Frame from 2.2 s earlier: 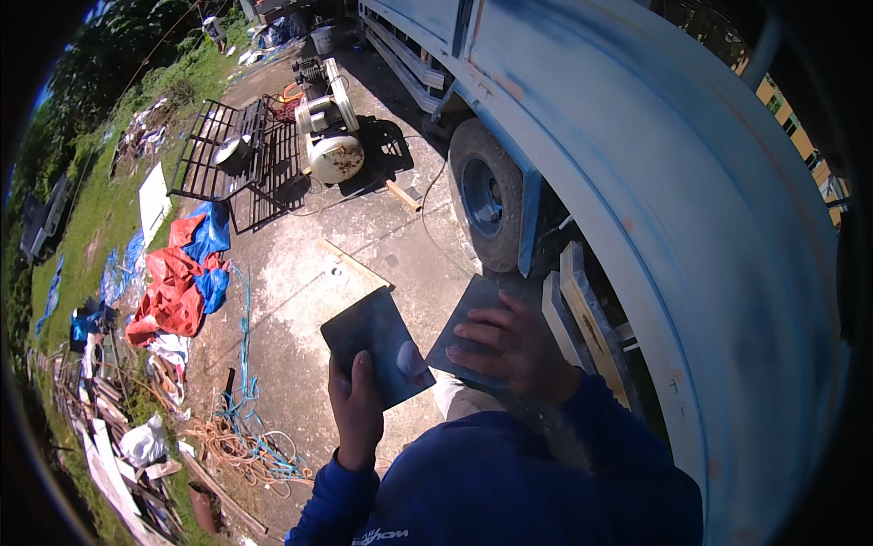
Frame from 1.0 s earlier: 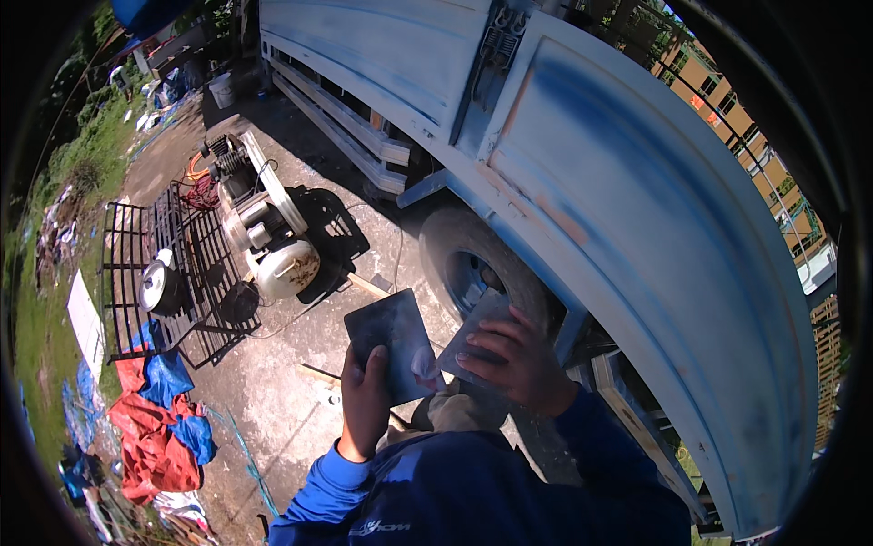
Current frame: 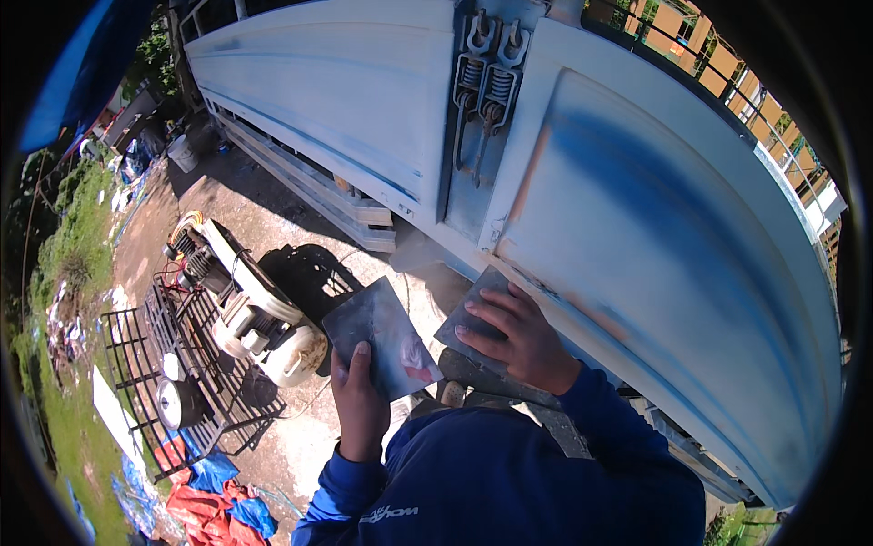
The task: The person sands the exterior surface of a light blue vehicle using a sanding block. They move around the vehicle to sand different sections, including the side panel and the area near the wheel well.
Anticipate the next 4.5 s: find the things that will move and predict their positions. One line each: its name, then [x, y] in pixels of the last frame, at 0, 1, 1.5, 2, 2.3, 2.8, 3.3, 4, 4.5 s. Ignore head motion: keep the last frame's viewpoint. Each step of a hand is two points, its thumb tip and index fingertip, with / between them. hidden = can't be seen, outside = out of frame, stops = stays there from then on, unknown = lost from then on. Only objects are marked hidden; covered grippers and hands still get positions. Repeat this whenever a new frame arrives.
metal putty spreader with pink filler: [382, 340] [392, 289] [383, 308] [389, 272] [398, 320] [406, 332] [405, 313] [407, 350] [391, 315]
gray metal putty spreader: [484, 321] [400, 353] [433, 360] [424, 369] [472, 369] [464, 376] [408, 377] [463, 379] [399, 375]
left hand: [360, 346]/[364, 328] [376, 290]/[388, 281] [368, 301]/[383, 290] [369, 278]/[385, 267] [386, 302]/[403, 296] [398, 320]/[416, 307] [396, 305]/[409, 299] [400, 328]/[416, 320] [381, 310]/[397, 303]
right hand: [483, 356]/[453, 342] [386, 384]/[369, 351] [418, 388]/[400, 360] [402, 399]/[391, 367] [451, 394]/[440, 359] [437, 401]/[425, 371] [389, 399]/[384, 367] [433, 403]/[422, 374] [385, 397]/[378, 368]

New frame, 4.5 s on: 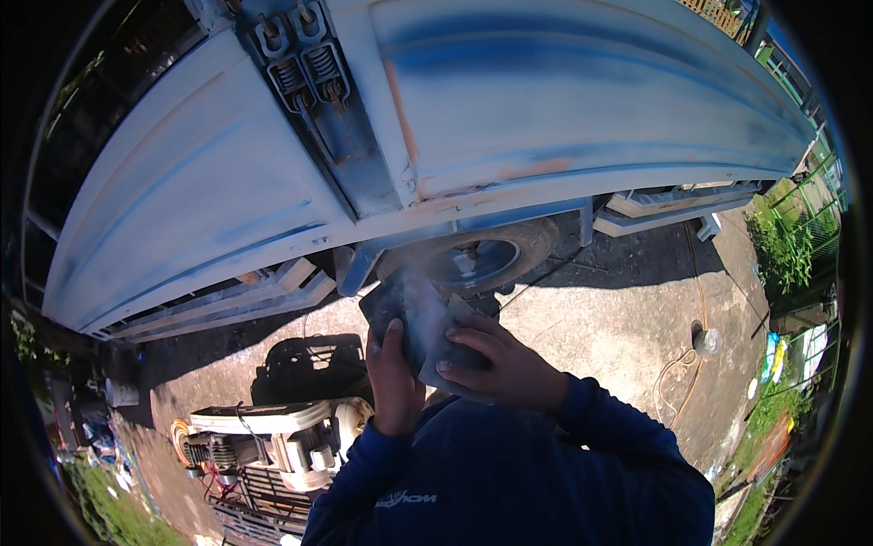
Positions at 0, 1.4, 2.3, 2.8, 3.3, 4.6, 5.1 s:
metal putty spreader with pink filler: [405, 318] [411, 323] [397, 301] [402, 337] [418, 366] [387, 329] [396, 318]
gray metal putty spreader: [464, 349] [505, 287] [485, 327] [480, 317] [426, 326] [445, 311] [457, 293]
left hand: [396, 322]/[398, 306] [394, 321]/[398, 303] [386, 311]/[383, 290] [382, 347]/[390, 331] [406, 370]/[407, 360] [386, 341]/[380, 332] [388, 328]/[377, 315]
right hand: [472, 375]/[446, 361] [504, 321]/[477, 310] [486, 352]/[466, 343] [492, 319]/[479, 307] [419, 321]/[415, 315] [466, 338]/[433, 341] [480, 326]/[448, 318]

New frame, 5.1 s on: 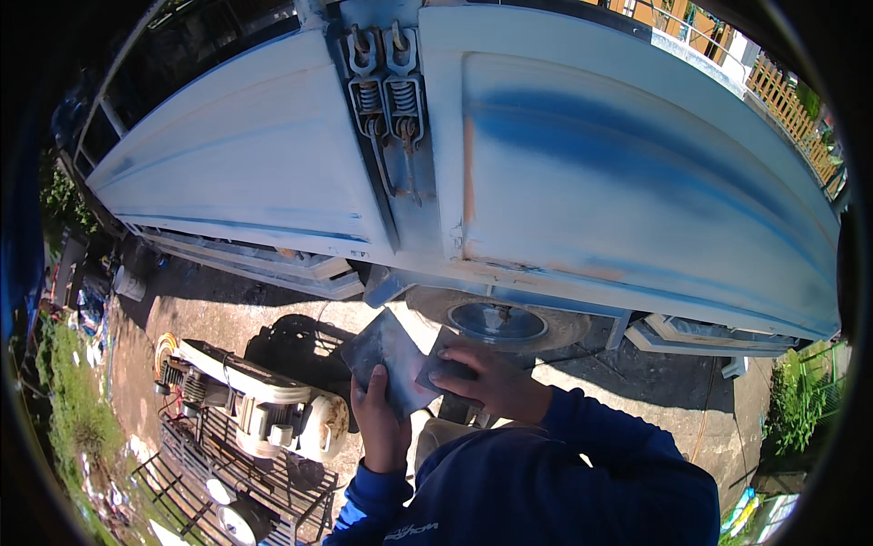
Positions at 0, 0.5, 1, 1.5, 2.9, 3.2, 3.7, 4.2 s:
metal putty spreader with pink filler: [390, 363] [389, 362] [378, 356] [392, 372] [395, 367] [400, 362] [425, 378] [443, 377]
gray metal putty spreader: [454, 366] [461, 363] [466, 371] [467, 358] [469, 374] [469, 397] [504, 349] [492, 354]
left hand: [378, 369]/[375, 353] [385, 370]/[382, 355] [377, 366]/[371, 353] [385, 374]/[377, 358] [397, 379]/[393, 362] [401, 375]/[392, 359] [409, 379]/[404, 362] [434, 379]/[429, 362]
right hand: [462, 402]/[434, 386] [478, 390]/[448, 387] [477, 412]/[448, 402] [484, 386]/[453, 384] [482, 402]/[454, 396] [481, 423]/[454, 420] [503, 380]/[479, 367] [499, 396]/[473, 388]

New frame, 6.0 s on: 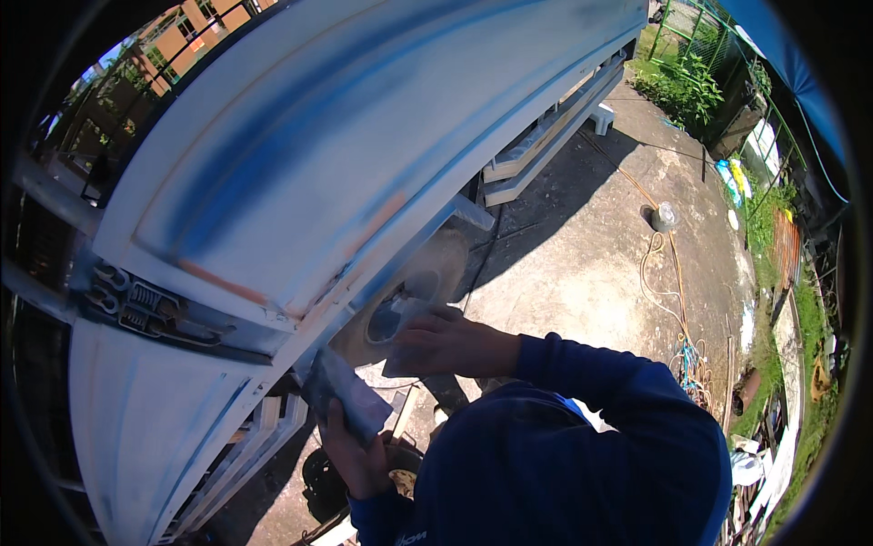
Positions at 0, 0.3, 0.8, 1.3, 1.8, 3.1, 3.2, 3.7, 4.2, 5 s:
metal putty spreader with pink filler: [346, 397] [352, 390] [343, 375] [465, 300] [488, 328] [485, 345] [487, 346] [493, 344] [479, 364] [338, 370]
gray metal putty spreader: [416, 341] [403, 357] [397, 415] [514, 301] [515, 338] [495, 357] [495, 353] [495, 355] [494, 347] [437, 382]
left hand: [344, 408]/[328, 391] [340, 402]/[328, 381] [336, 391]/[335, 368] [461, 303]/[460, 285] [487, 321]/[484, 323] [484, 342]/[482, 348] [485, 343]/[482, 348] [489, 340]/[486, 344] [471, 364]/[472, 360] [332, 389]/[313, 364]
right hand: [430, 369]/[399, 366] [408, 397]/[381, 393] [407, 440]/[376, 434] [524, 293]/[518, 281] [521, 336]/[520, 335] [503, 356]/[502, 356] [504, 352]/[502, 352] [501, 353]/[500, 353] [499, 349]/[498, 346] [438, 416]/[407, 409]

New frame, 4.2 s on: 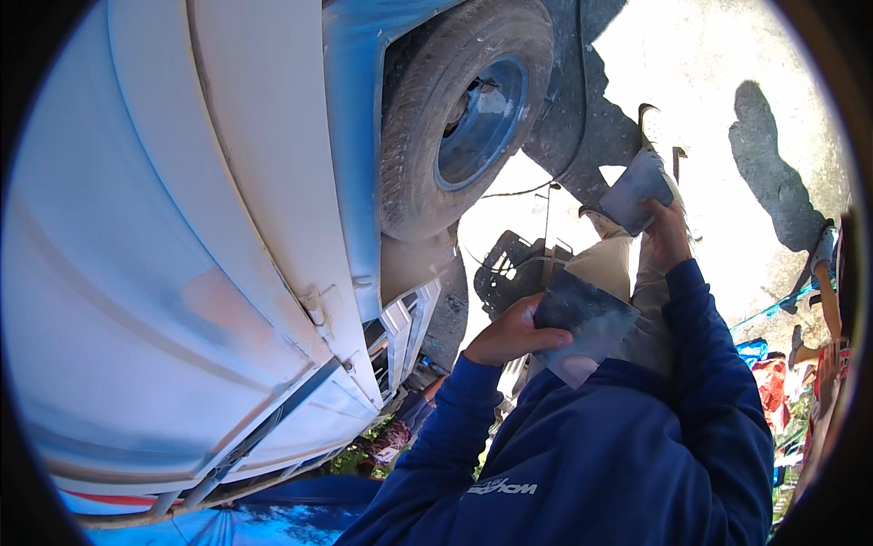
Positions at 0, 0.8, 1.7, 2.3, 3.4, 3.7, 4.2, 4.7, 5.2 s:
metal putty spreader with pink filler: [584, 328] [343, 467] [445, 436] [634, 273] [674, 252] [674, 251] [672, 251] [671, 253] [635, 328]
gray metal putty spreader: [637, 192] [420, 520] [375, 451] [347, 357] [329, 297] [329, 294] [333, 297] [330, 299] [461, 391]
left hand: [566, 338]/[576, 307] [347, 481]/[329, 448] [453, 448]/[451, 438] [644, 286]/[638, 272] [685, 266]/[677, 250] [685, 264]/[677, 251] [681, 266]/[675, 249] [681, 269]/[674, 251] [639, 343]/[635, 325]
right hand: [646, 200]/[644, 186] [446, 515]/[407, 516] [262, 443]/[344, 420] [336, 368]/[352, 353] [316, 299]/[326, 282] [315, 295]/[327, 278] [322, 298]/[332, 282] [324, 298]/[329, 284] [400, 424]/[449, 370]

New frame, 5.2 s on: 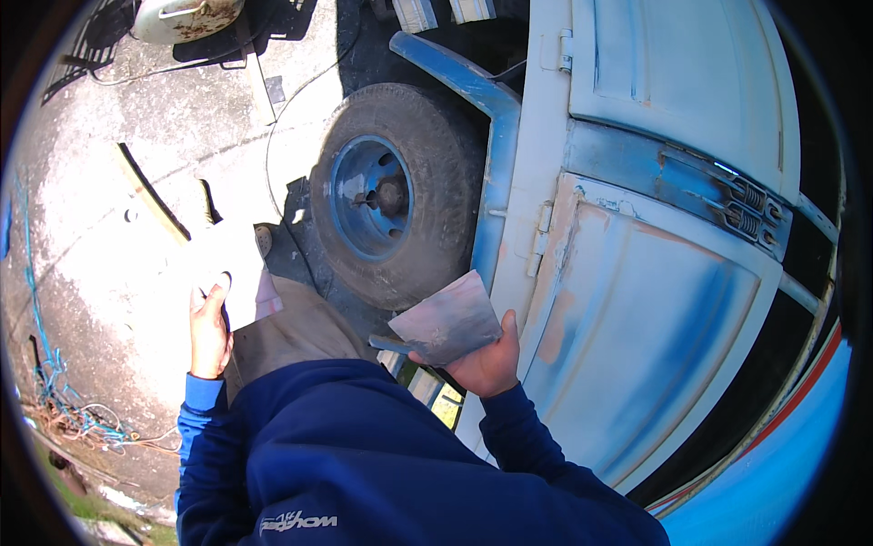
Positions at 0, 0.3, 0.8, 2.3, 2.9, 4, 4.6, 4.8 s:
metal putty spreader with pink filler: [232, 277] [269, 256] [253, 254] [534, 251] [571, 133] outside outside outside
gray metal putty spreader: [446, 319] [470, 321] [512, 238] [565, 269] [580, 338] [492, 72] [504, 109] [512, 114]
left hand: [220, 283]/[216, 259] [255, 260]/[254, 237] [241, 257]/[240, 237] [549, 246]/[530, 199] [591, 145]/[555, 96] outside outside outside
right hand: [504, 325]/[449, 298] [487, 347]/[486, 322] [530, 258]/[523, 223] [531, 309]/[565, 276] [498, 389]/[622, 373] [504, 79]/[486, 65] [508, 121]/[501, 115] [512, 125]/[511, 120]

